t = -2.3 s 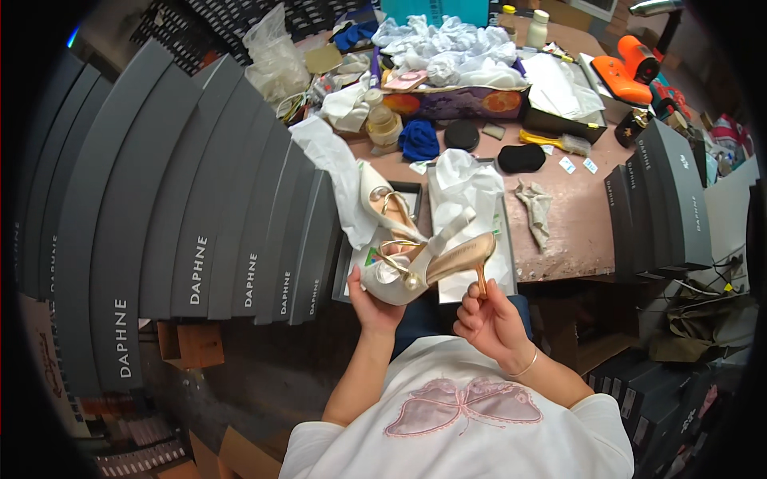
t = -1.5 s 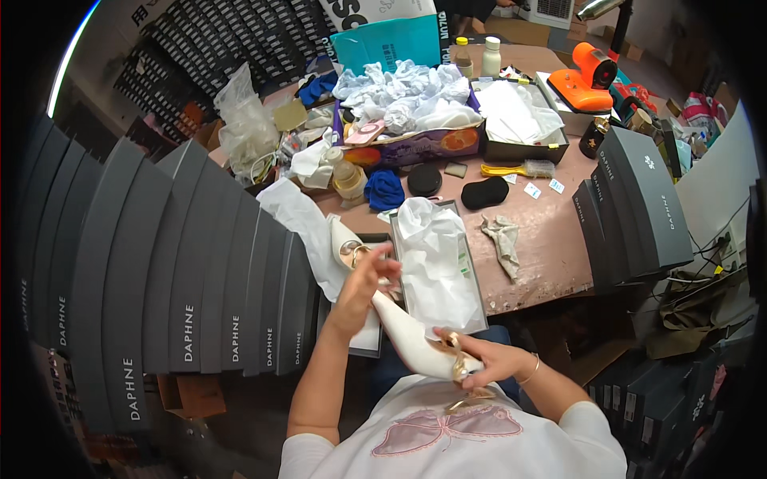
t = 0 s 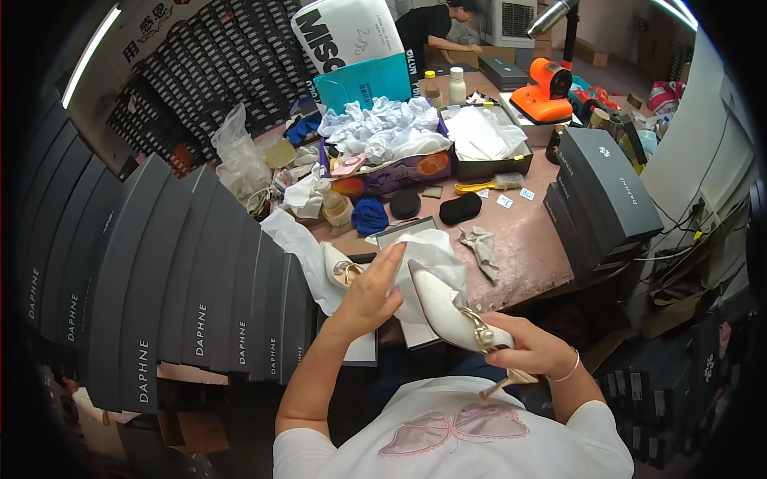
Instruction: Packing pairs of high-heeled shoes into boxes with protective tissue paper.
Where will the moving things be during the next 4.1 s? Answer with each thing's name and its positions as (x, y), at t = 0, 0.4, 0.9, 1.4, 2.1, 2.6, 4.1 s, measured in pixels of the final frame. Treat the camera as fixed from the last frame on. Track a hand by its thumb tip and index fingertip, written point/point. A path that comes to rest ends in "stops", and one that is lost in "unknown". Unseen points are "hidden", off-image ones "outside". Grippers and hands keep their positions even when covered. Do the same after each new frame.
white high-heeled shoe: (343, 268) (343, 268) (343, 268) (343, 268) (343, 268) (343, 268) (354, 279)
white tissue shoe bag: (429, 263) (434, 273) (458, 285) (440, 279) (481, 272) (485, 243) (392, 306)
left hand: (396, 290)/(401, 242) (416, 342)/(447, 317) (478, 367)/(503, 349) (454, 379)/(443, 344) (455, 362)/(455, 333) (394, 256)/(399, 251) (364, 289)/(346, 283)
right hand: (489, 359)/(471, 327) (458, 295)/(447, 288) (416, 287)/(412, 270) (427, 304)/(420, 280) (499, 292)/(488, 280) (489, 284)/(488, 267) (435, 324)/(432, 301)

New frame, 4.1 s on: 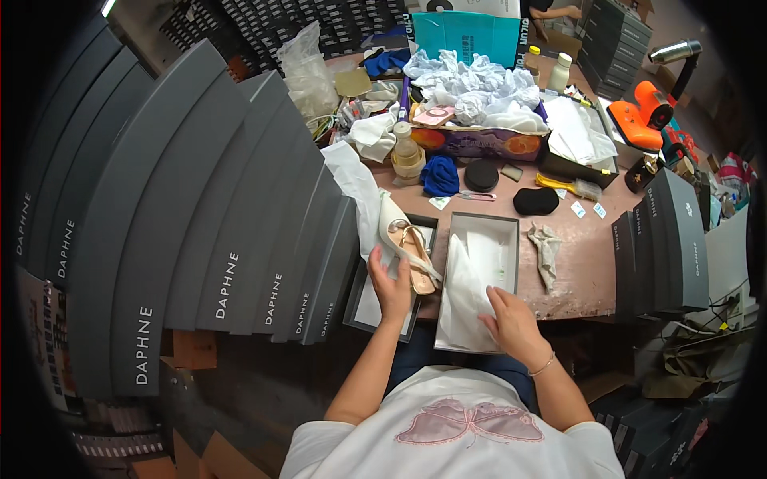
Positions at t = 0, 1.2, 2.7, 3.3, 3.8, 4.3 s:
white high-heeled shoe: (405, 241) (570, 246) hidden hidden hidden hidden
white tissue shoe bag: (465, 299) (539, 299) stops
white tissue shoe bag: (355, 189) (478, 203) (500, 256) (508, 278) (410, 296) (528, 299)
left hand: (418, 257)/(398, 245) (467, 270)/(477, 264) (515, 343)/(538, 335) (505, 386)/(505, 351) (364, 310)/(331, 236) (509, 313)/(500, 278)
right hand: (482, 317)/(487, 292) (565, 288)/(548, 266) (500, 272)/(497, 246) (490, 282)/(494, 247) (496, 339)/(475, 306) (563, 329)/(526, 302)

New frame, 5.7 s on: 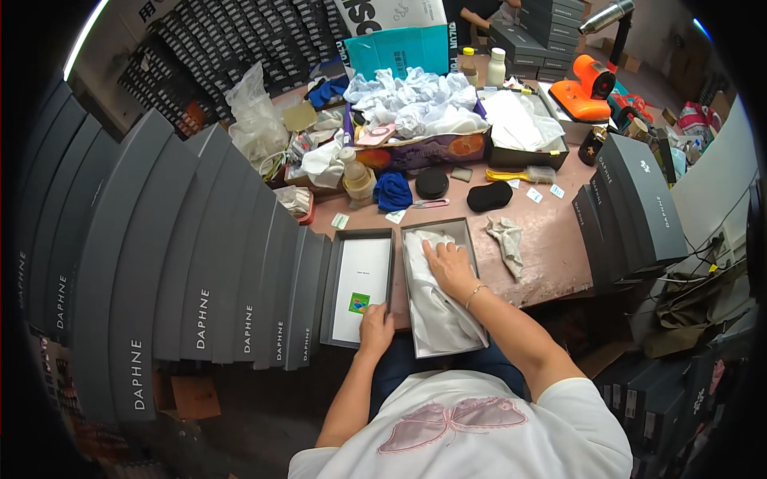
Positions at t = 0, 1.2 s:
gray shoebox base: (443, 287) (474, 299)
gray Daphne shoebox lid: (360, 287) (461, 286)
left hand: (390, 314)/(384, 301) (420, 303)/(423, 292)
right hand: (435, 260)/(429, 240) (482, 299)/(484, 279)

